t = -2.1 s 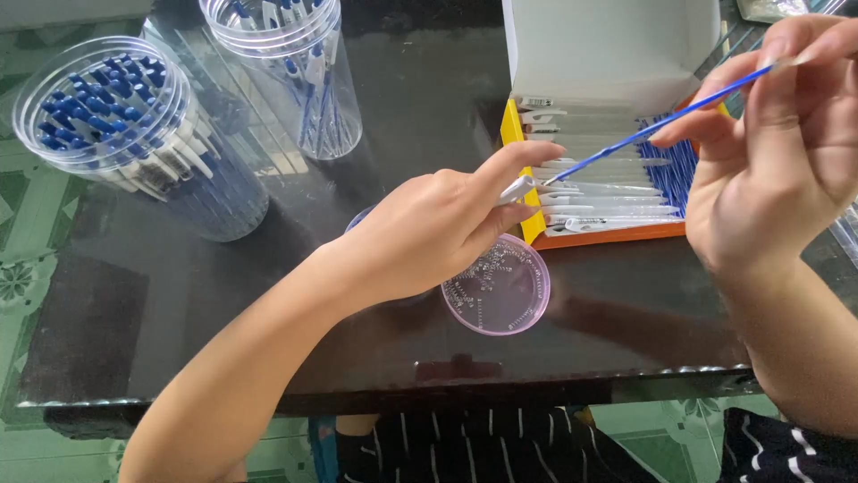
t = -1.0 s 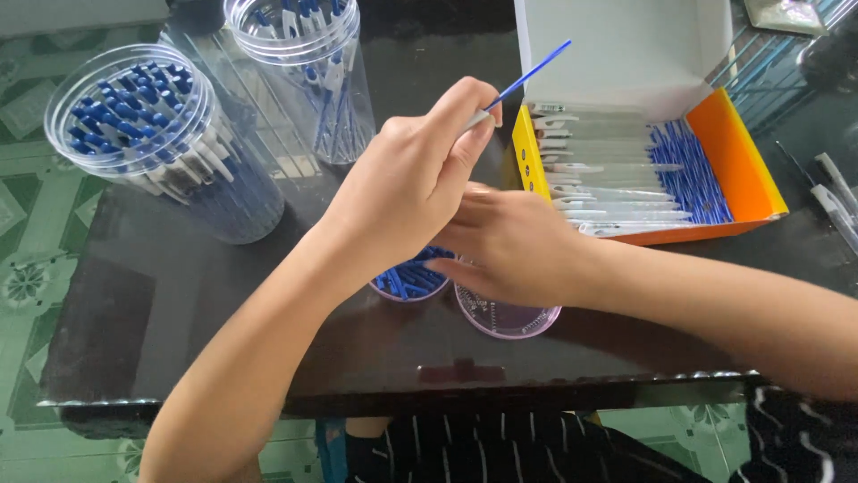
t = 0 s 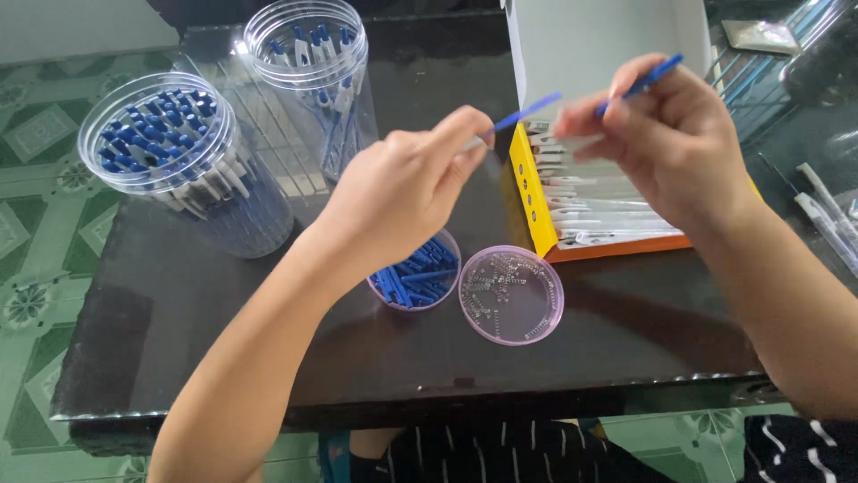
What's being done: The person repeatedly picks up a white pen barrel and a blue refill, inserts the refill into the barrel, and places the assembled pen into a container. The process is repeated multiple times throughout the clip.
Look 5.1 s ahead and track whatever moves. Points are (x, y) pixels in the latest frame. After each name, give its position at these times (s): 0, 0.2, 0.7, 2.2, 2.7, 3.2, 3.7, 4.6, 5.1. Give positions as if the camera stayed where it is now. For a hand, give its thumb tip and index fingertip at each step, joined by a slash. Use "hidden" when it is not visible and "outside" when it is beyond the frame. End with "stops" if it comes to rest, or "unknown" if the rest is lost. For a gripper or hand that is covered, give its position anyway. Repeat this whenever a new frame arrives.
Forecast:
white pen barrel: (473, 142) (494, 162) (503, 180) (518, 230) hidden hidden hidden hidden hidden
thin blue pen refill: (526, 111) (545, 139) (537, 165) hidden hidden hidden hidden hidden hidden
blue pen plunger: (639, 85) (629, 82) (599, 132) hidden hidden hidden hidden hidden hidden
white pen barrel: hidden hidden hidden hidden hidden hidden hidden (519, 222) (462, 186)
left hand: (478, 156)/(482, 145) (504, 174)/(504, 160) (516, 202)/(526, 180) (532, 206)/(545, 203) (325, 49)/(342, 37) (362, 31)/outside (471, 124)/(456, 131) (550, 187)/(546, 183) (508, 151)/(499, 159)
right hand: (613, 115)/(611, 101) (618, 95)/(596, 92) (572, 147)/(564, 137) (554, 211)/(540, 214) (574, 160)/(586, 83) (637, 129)/(642, 128) (600, 183)/(603, 187) (522, 227)/(513, 232) (525, 265)/(532, 279)

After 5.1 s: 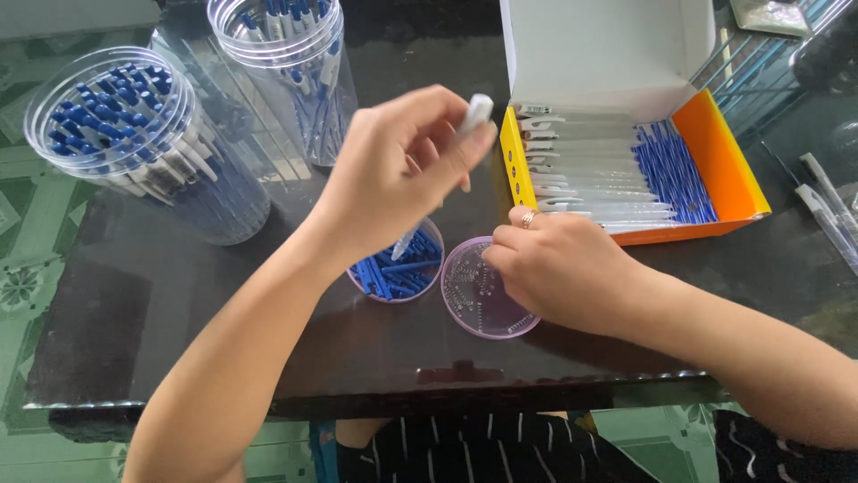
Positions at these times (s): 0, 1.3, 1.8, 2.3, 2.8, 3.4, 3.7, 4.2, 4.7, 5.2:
white pen barrel: (441, 177) (485, 195) (489, 192) (498, 197) (496, 186) (497, 190) (495, 192) (495, 177) (419, 105) (420, 125)
thin blue pen refill: hidden hidden hidden hidden hidden (656, 57) (608, 110) (581, 138) (485, 49) (497, 76)
left hand: (489, 140)/(481, 148) (499, 213)/(485, 199) (502, 210)/(492, 195) (516, 214)/(512, 197) (511, 209)/(500, 190) (517, 210)/(503, 195) (516, 211)/(505, 196) (513, 187)/(544, 165) (449, 104)/(470, 86) (449, 128)/(468, 102)
right hand: (513, 258)/(519, 273) (536, 174)/(546, 168) (535, 186)/(546, 174) (529, 196)/(536, 168) (687, 145)/(691, 155) (716, 17)/(692, 9) (625, 94)/(631, 88) (564, 151)/(576, 142) (431, 255)/(449, 260) (422, 269)/(417, 252)

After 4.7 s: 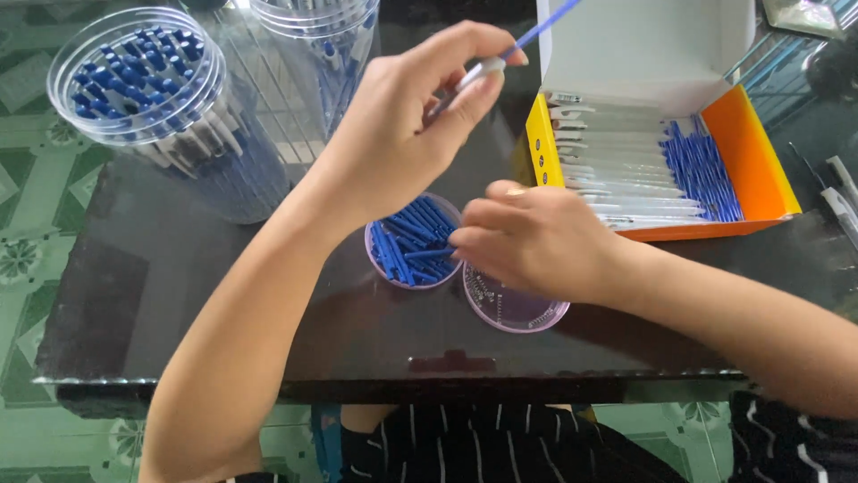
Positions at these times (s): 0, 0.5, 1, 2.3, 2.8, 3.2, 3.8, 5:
white pen barrel: (466, 83) (464, 104) (502, 137) (491, 131) (494, 136) (492, 133) (500, 204) hidden
thin blue pen refill: (543, 26) (550, 55) (591, 113) (578, 104) (574, 111) (554, 116) hidden hidden
blue pen plunger: hidden (450, 241) (685, 69) (691, 70) (681, 80) (628, 88) (535, 199) hidden
left hand: (500, 83)/(522, 65) (496, 108)/(515, 83) (523, 152)/(555, 122) (512, 146)/(538, 120) (514, 150)/(543, 121) (516, 151)/(542, 124) (523, 156)/(546, 132) (527, 177)/(505, 190)
right hand: (457, 241)/(476, 247) (450, 255)/(447, 238) (701, 69)/(709, 58) (708, 73)/(704, 59) (696, 82)/(688, 71) (662, 77)/(650, 66) (550, 210)/(541, 191) (542, 219)/(548, 165)

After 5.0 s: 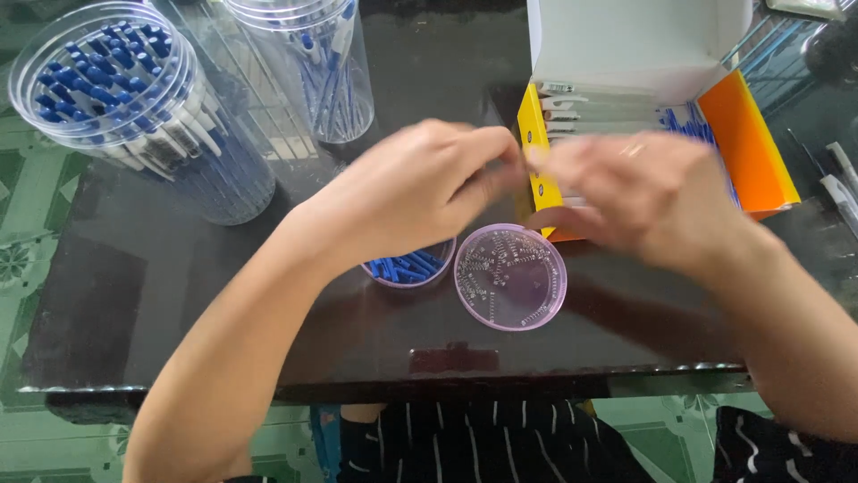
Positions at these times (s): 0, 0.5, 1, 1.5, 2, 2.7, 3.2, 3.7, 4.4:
white pen barrel: hidden hidden hidden (484, 201) (545, 129) (511, 142) (508, 213) stops
right hand: (535, 214)/(540, 157) (643, 95)/(645, 66) (628, 141)/(617, 129) (525, 243)/(518, 229) (563, 169)/(551, 140) (546, 338)/(551, 324) (590, 194)/(576, 195) (592, 168)/(582, 151) (714, 143)/(709, 147)

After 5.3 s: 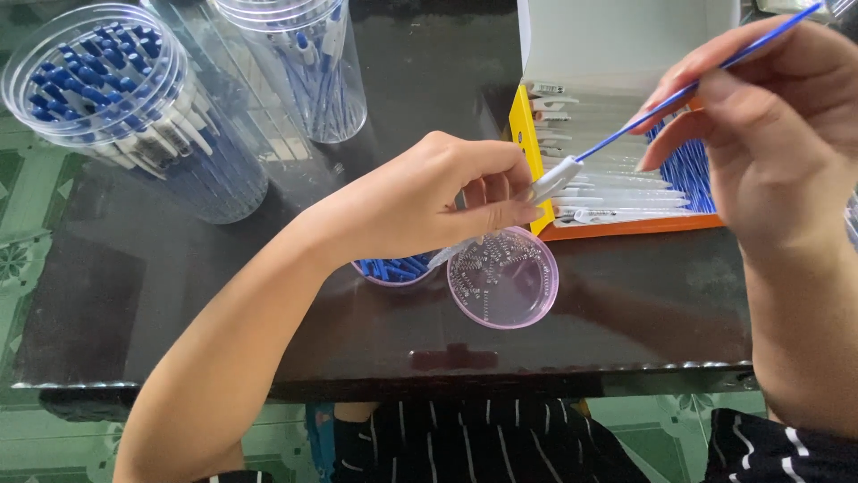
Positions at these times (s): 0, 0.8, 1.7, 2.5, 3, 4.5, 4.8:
white pen barrel: (509, 209) (409, 155) (390, 148) (396, 176) (380, 175) (420, 156) (420, 153)
blue pen plunger: hidden hidden hidden (531, 147) (537, 146) (563, 149) (559, 140)
left hand: (532, 219)/(523, 214) (466, 69)/(498, 71) (395, 150)/(394, 160) (422, 181)/(440, 186) (443, 174)/(454, 174) (508, 166)/(531, 128) (511, 159)/(527, 130)
right hand: (701, 76)/(683, 70) (480, 202)/(506, 206) (447, 212)/(440, 205) (522, 152)/(510, 162) (528, 148)/(508, 170) (543, 161)/(554, 143) (561, 156)/(556, 122)

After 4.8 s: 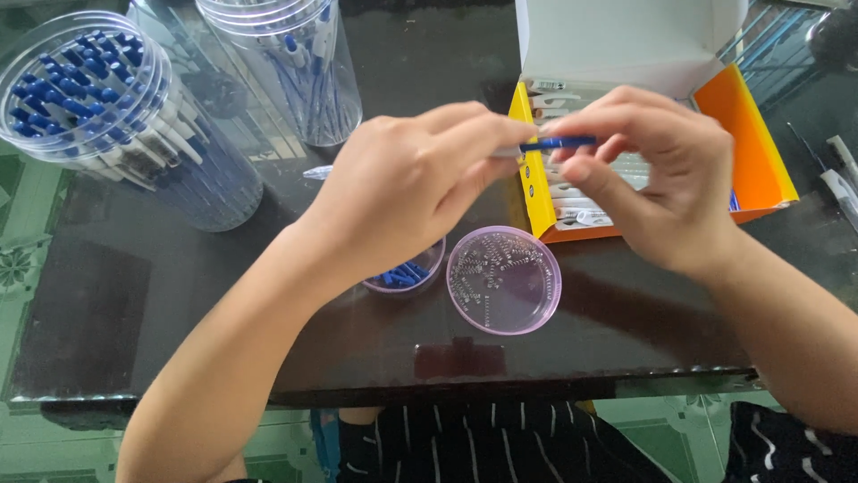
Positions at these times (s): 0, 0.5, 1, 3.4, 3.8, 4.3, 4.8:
white pen barrel: (413, 161) (480, 211) (489, 220) hidden hidden hidden hidden
blue pen plunger: (558, 144) (549, 179) (541, 213) hidden hidden hidden hidden
white pen barrel: hidden hidden hidden hidden (599, 81) (476, 162) (429, 271)
left hand: (507, 166)/(524, 135) (508, 162)/(535, 147) (511, 187)/(554, 152) (362, 0)/outside (498, 130)/(485, 68) (517, 135)/(498, 158) (484, 270)/(451, 267)
right hand: (560, 161)/(554, 125) (543, 206)/(532, 204) (542, 216)/(552, 212) (592, 119)/(590, 98) (588, 98)/(610, 83) (519, 272)/(530, 260) (549, 242)/(552, 251)

